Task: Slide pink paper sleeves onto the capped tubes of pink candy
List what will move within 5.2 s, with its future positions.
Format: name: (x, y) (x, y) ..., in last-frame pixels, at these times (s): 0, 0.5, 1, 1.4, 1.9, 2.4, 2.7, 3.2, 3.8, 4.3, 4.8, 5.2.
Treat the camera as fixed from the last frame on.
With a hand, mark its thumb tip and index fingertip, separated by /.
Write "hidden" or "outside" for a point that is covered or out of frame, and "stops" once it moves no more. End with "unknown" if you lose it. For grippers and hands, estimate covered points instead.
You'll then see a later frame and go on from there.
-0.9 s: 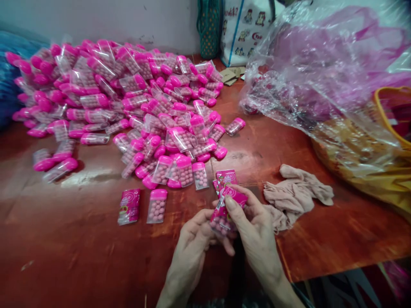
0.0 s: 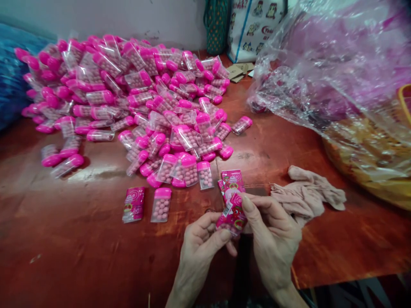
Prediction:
pink-capped candy tube: (231, 222) (232, 221) (229, 219) (231, 220) (200, 219) (98, 259) (115, 248) (91, 266) (58, 291) stops
pink printed sleeve: (234, 215) (234, 215) (231, 214) (233, 215) (201, 213) (99, 252) (117, 241) (94, 258) (63, 281) stops
crumpled pink printed sleeve: (134, 204) (134, 204) (134, 204) (134, 204) (134, 204) (134, 204) (134, 204) (94, 221) (76, 233) stops
stack of pink sleeves: (231, 182) (231, 182) (231, 182) (231, 182) (231, 182) (231, 182) (231, 182) (231, 182) (231, 182) (235, 189) (243, 193) (234, 195)
left hand: (230, 229)/(233, 223) (232, 230)/(233, 223) (225, 227)/(230, 225) (227, 227)/(231, 224) (196, 225)/(198, 219) (94, 272)/(95, 265) (117, 233)/(104, 212) (107, 233)/(105, 212) (171, 227)/(169, 207) (230, 209)/(230, 194) (226, 205)/(224, 190) (225, 184)/(226, 189)
right hand: (245, 204)/(243, 206) (246, 200)/(243, 203) (243, 200)/(239, 201) (244, 201)/(241, 202) (260, 199)/(256, 191) (225, 212)/(218, 206) (212, 218)/(204, 211) (213, 218)/(204, 212) (236, 195)/(243, 197) (246, 191)/(240, 194) (258, 190)/(253, 202) (238, 196)/(240, 209)

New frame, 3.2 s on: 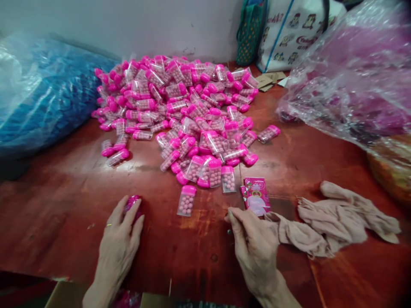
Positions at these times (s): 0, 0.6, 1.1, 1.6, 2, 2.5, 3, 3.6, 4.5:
pink-capped candy tube: (131, 240) (106, 253) stops
pink printed sleeve: (133, 234) (110, 246) stops
crumpled pink printed sleeve: (133, 204) (121, 211) stops
pink printed sleeve: hidden (252, 194) (254, 192) (260, 193) (253, 193) (232, 189) (251, 196) (244, 204) (238, 212)
stack of pink sleeves: (256, 196) (256, 196) (255, 194) (264, 198) (256, 199) (255, 195) (251, 190) stops
left hand: (141, 217)/(141, 198) (196, 220)/(197, 201) (251, 215)/(252, 200) (248, 208)/(246, 194) (249, 188)/(250, 193) (229, 181)/(229, 183) (249, 194)/(248, 194) (252, 198)/(248, 200) (230, 202)/(229, 206)
right hand: (235, 218)/(228, 212) (259, 201)/(265, 205) (269, 199)/(262, 201) (283, 199)/(277, 211) (261, 202)/(262, 216) (261, 200)/(262, 192) (255, 201)/(251, 211) (260, 210)/(253, 221) (242, 212)/(240, 220)

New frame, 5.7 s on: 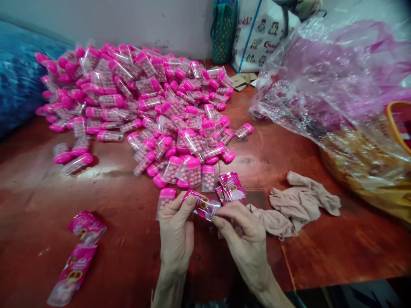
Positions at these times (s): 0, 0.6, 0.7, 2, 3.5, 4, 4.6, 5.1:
pink-capped candy tube: (165, 201) (165, 201) (165, 201) (178, 219) (183, 213) (183, 213) (184, 216) (185, 213)
pink printed sleeve: (201, 205) (203, 214) (204, 214) (144, 215) (155, 199) (157, 190) (156, 197) (158, 195)
left hand: (196, 196)/(195, 196) (199, 206)/(199, 210) (195, 206)/(195, 209) (134, 208)/(129, 209) (155, 199)/(165, 184) (164, 200)/(175, 191) (162, 203)/(178, 192) (162, 201)/(180, 189)
right hand: (215, 218)/(213, 217) (218, 213)/(212, 223) (218, 212)/(213, 220) (179, 231)/(178, 201) (185, 222)/(178, 204) (183, 220)/(181, 205) (189, 226)/(184, 207) (193, 218)/(190, 204)

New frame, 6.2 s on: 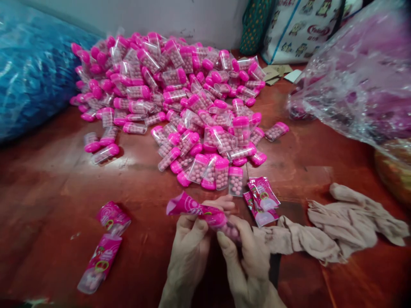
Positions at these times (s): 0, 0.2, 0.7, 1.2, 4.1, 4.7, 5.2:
pink-capped candy tube: (223, 226) (225, 226) (231, 226) (228, 240) (251, 225) (243, 223) (244, 230)
pink printed sleeve: (193, 209) (196, 204) (204, 201) (198, 213) (257, 197) (247, 196) (250, 197)
left hand: (207, 215)/(211, 211) (208, 217)/(214, 216) (219, 209)/(227, 205) (217, 226)/(226, 215) (247, 235)/(256, 245) (244, 226)/(247, 232) (248, 234)/(251, 242)
right hand: (225, 236)/(221, 218) (223, 237)/(217, 227) (228, 233)/(219, 230) (223, 248)/(215, 238) (249, 214)/(241, 217) (251, 214)/(242, 208) (255, 209)/(249, 226)

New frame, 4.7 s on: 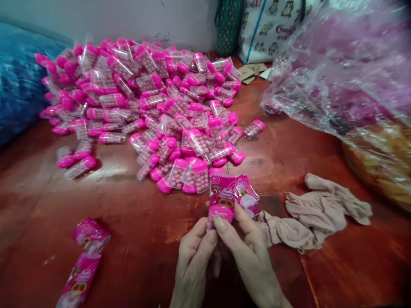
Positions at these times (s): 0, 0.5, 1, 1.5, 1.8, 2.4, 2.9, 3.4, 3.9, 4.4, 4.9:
pink-capped candy tube: (219, 224) (219, 232) (216, 228) (215, 224) (221, 224) (214, 218) (214, 218) stops
pink printed sleeve: (222, 197) (225, 197) (228, 193) (228, 192) (237, 191) (215, 186) (218, 189) (218, 189) (220, 192) (214, 191) (218, 191)
left hand: (219, 228)/(224, 232) (224, 235)/(228, 242) (223, 230)/(223, 226) (217, 229)/(215, 218) (223, 235)/(224, 215) (222, 225)/(214, 210) (221, 224)/(213, 207) (221, 224)/(213, 208) (221, 226)/(214, 207) (216, 223)/(209, 206) (220, 225)/(215, 209)
right hand: (224, 215)/(218, 209) (228, 210)/(224, 226) (225, 210)/(223, 212) (217, 221)/(216, 211) (221, 220)/(216, 213) (229, 213)/(217, 200) (227, 212)/(219, 213) (225, 208)/(216, 206) (217, 213)/(210, 204) (216, 217)/(208, 203) (217, 214)/(211, 210)

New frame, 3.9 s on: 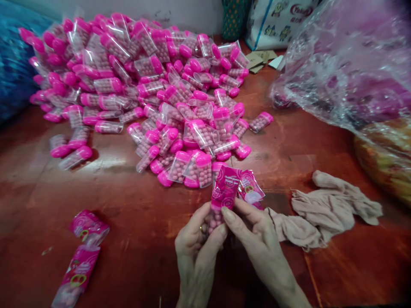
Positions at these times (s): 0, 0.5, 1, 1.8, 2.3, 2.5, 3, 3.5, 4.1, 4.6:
pink-capped candy tube: (216, 217) (213, 216) (215, 216) (218, 220) (227, 227) (225, 225) (227, 216) (217, 217) (211, 224) (212, 235)
pink printed sleeve: (225, 187) (219, 187) (223, 186) (223, 195) (249, 197) (240, 201) (208, 205) (188, 198) (189, 203) (194, 212)
left hand: (226, 223)/(218, 204) (221, 220)/(213, 202) (225, 222)/(219, 205) (225, 227)/(220, 217) (234, 232)/(235, 228) (234, 233)/(228, 221) (228, 226)/(217, 203) (199, 206)/(202, 197) (204, 206)/(217, 207) (215, 227)/(228, 216)
right hand: (223, 210)/(214, 200) (221, 214)/(212, 199) (222, 211)/(216, 207) (217, 216)/(217, 213) (223, 216)/(227, 216) (217, 217)/(223, 219) (230, 217)/(223, 199) (216, 229)/(217, 213) (210, 230)/(204, 222) (214, 245)/(205, 229)

